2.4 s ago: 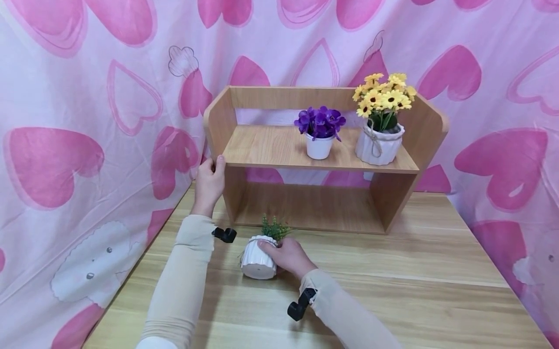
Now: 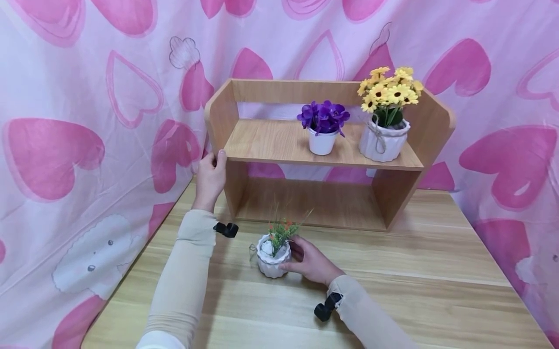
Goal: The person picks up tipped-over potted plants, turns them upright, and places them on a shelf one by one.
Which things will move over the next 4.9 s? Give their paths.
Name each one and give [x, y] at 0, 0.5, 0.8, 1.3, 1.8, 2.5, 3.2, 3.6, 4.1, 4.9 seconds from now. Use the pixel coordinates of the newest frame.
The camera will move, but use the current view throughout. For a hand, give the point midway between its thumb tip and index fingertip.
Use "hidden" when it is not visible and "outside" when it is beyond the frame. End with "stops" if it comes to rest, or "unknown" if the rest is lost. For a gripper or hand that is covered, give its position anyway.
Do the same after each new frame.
white pot with green plant and orange buds: [274, 253] [275, 253] [275, 253] [275, 253] [275, 254] [281, 239] [283, 197] [274, 179] [267, 156] [266, 137]
right hand: [281, 252] [280, 255] [280, 256] [278, 256] [279, 256] [284, 235] [286, 191] [275, 171] [270, 144] [270, 126]

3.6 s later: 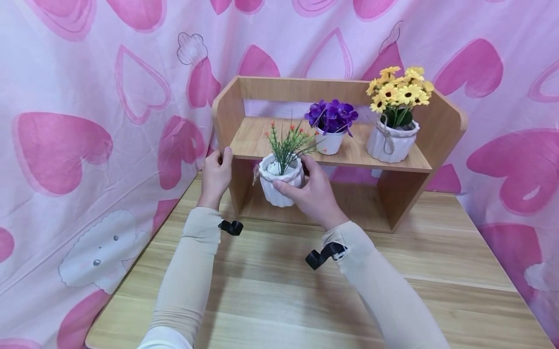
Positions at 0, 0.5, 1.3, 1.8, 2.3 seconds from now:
white pot with green plant and orange buds: [281, 177] [274, 155] [273, 135] [272, 130] [271, 128]
right hand: [282, 170] [278, 143] [277, 125] [278, 119] [279, 119]

